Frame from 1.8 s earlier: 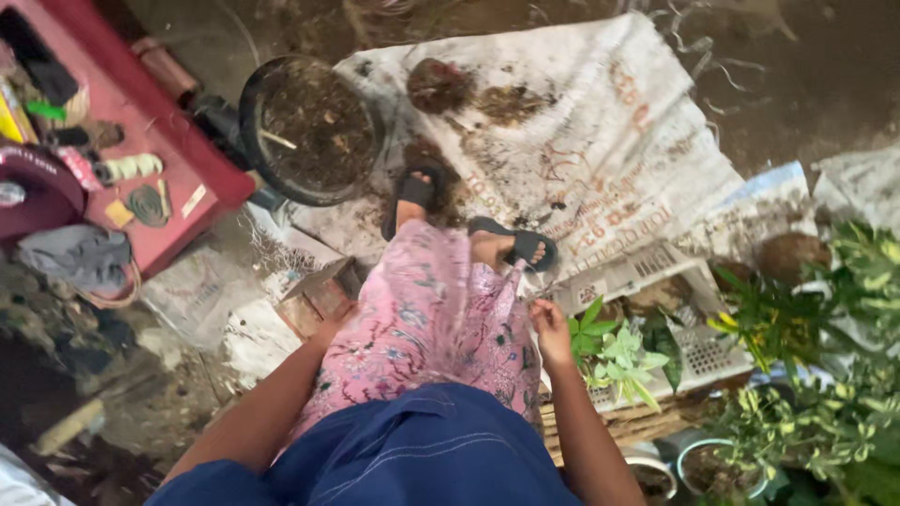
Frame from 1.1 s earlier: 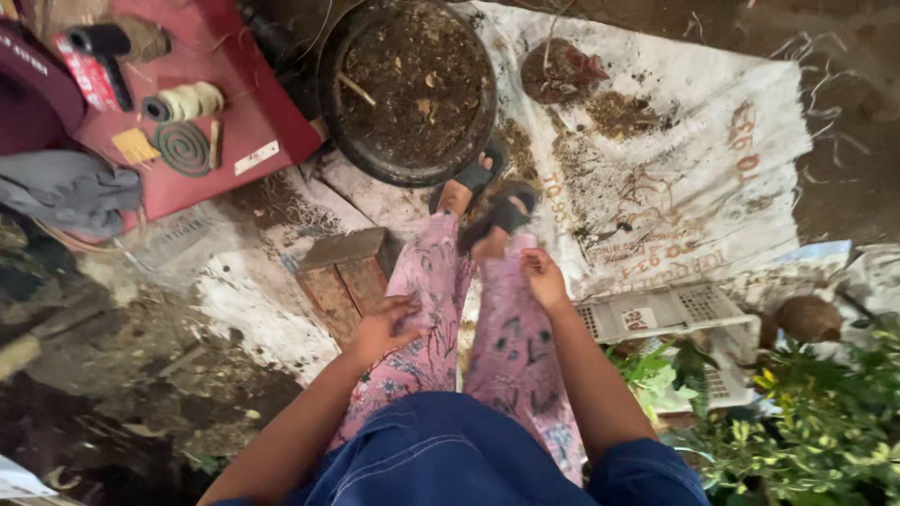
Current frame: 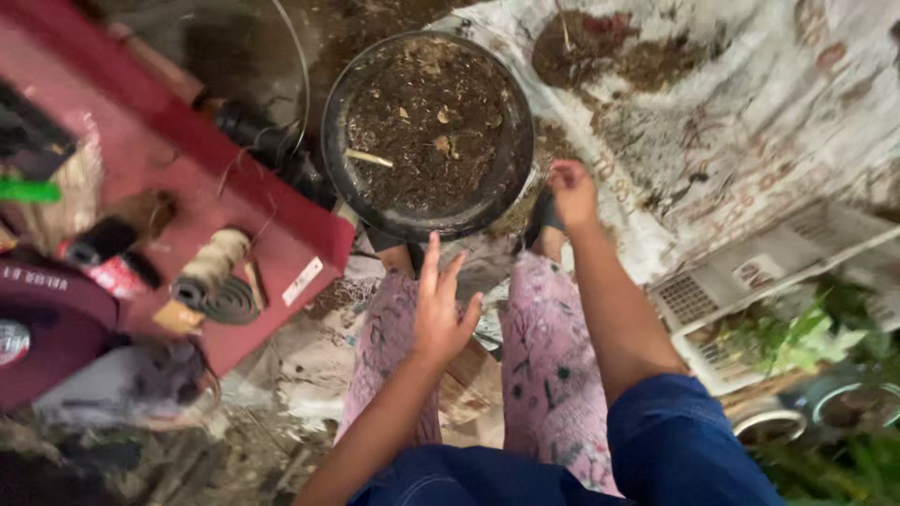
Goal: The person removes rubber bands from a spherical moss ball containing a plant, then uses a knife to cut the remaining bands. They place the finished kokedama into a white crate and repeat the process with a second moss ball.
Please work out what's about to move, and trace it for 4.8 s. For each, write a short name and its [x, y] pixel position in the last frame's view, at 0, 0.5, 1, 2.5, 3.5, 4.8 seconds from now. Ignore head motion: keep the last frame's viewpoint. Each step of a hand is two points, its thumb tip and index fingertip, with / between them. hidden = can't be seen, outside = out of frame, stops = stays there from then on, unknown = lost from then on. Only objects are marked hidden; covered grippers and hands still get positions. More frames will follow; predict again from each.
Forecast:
string-wrapped moss ball with plant: [574, 51] [574, 51] [576, 83] [437, 351] [454, 379] [490, 402]
flat metal cutter blade: [302, 281] [302, 281] [302, 281] [302, 281] [514, 424] [507, 455]
left hand: [477, 294]/[458, 251] [446, 233]/[424, 190] [449, 226]/[425, 177] [419, 358]/[401, 295] [457, 373]/[427, 318] [491, 389]/[477, 323]
right hand: [550, 172]/[550, 163] [552, 111]/[610, 101] [570, 91]/[615, 79] [384, 298]/[378, 268] [538, 387]/[543, 391] [536, 408]/[533, 415]

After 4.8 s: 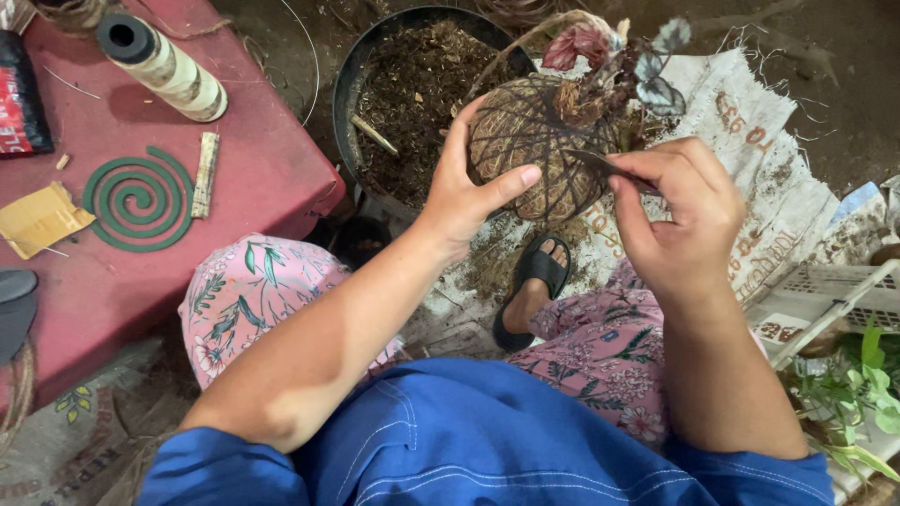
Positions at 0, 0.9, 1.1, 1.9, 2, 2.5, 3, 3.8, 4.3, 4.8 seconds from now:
string-wrapped moss ball with plant: [541, 148] [526, 148] [523, 147] [519, 151] [520, 151] [520, 152] [527, 142] [478, 60] [456, 67] [462, 71]
flat metal cutter blade: [607, 169] [580, 160] [578, 161] [560, 154] [559, 154] [553, 154] [571, 156] [266, 237] [255, 194] [255, 194]
left hand: [533, 177]/[494, 97] [545, 183]/[488, 100] [544, 178]/[486, 100] [536, 185]/[484, 113] [538, 187]/[486, 112] [543, 194]/[481, 108] [539, 170]/[479, 108] [487, 97]/[429, 45] [469, 122]/[386, 39] [465, 118]/[390, 62]
right hand: [619, 175]/[620, 168] [598, 186]/[609, 158] [593, 188]/[604, 161] [581, 180]/[574, 161] [582, 180]/[577, 162] [580, 180]/[579, 162] [594, 164]/[596, 147] [325, 213]/[305, 206] [541, 147]/[559, 132] [479, 119]/[494, 102]

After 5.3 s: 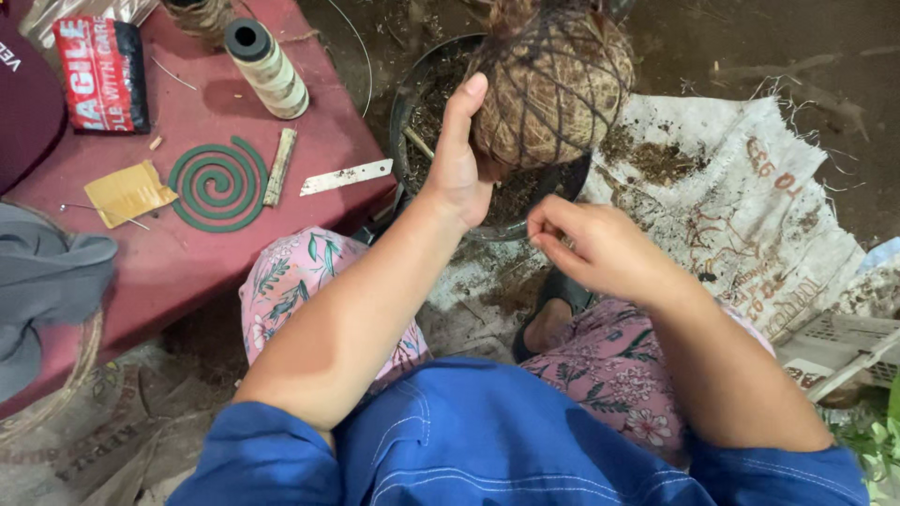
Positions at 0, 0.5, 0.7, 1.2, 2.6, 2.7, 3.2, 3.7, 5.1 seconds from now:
string-wrapped moss ball with plant: [551, 87] [557, 104] [570, 122] [554, 101] [551, 101] [545, 96] [574, 138] [578, 144] [560, 99]
thin black binding string: hidden hidden hidden hidden hidden [720, 171] [637, 135] [637, 130] [675, 123]
left hand: [473, 86]/[500, 75] [532, 122]/[495, 79] [559, 146]/[511, 91] [508, 97]/[497, 89] [478, 91]/[496, 60] [476, 86]/[494, 56] [553, 146]/[537, 79] [559, 157]/[542, 86] [530, 123]/[509, 63]
right hand: [542, 245]/[541, 235] [649, 169]/[649, 161] [597, 186]/[614, 154] [546, 282]/[549, 275] [674, 126]/[672, 146] [775, 107]/[754, 127] [644, 153]/[655, 128] [629, 180]/[656, 132] [712, 93]/[699, 91]

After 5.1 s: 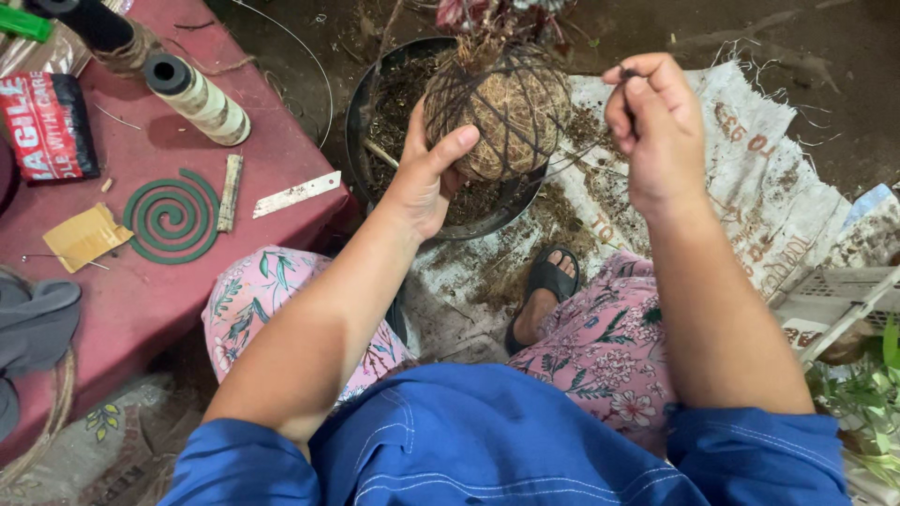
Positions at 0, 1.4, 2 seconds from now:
string-wrapped moss ball with plant: [498, 110] [481, 80] [486, 79]
thin black binding string: [607, 112] [554, 54] [702, 12]
left hand: [471, 136]/[448, 85] [448, 96]/[440, 65] [444, 100]/[446, 67]
right hand: [633, 79]/[621, 80] [561, 54]/[564, 60] [700, 7]/outside

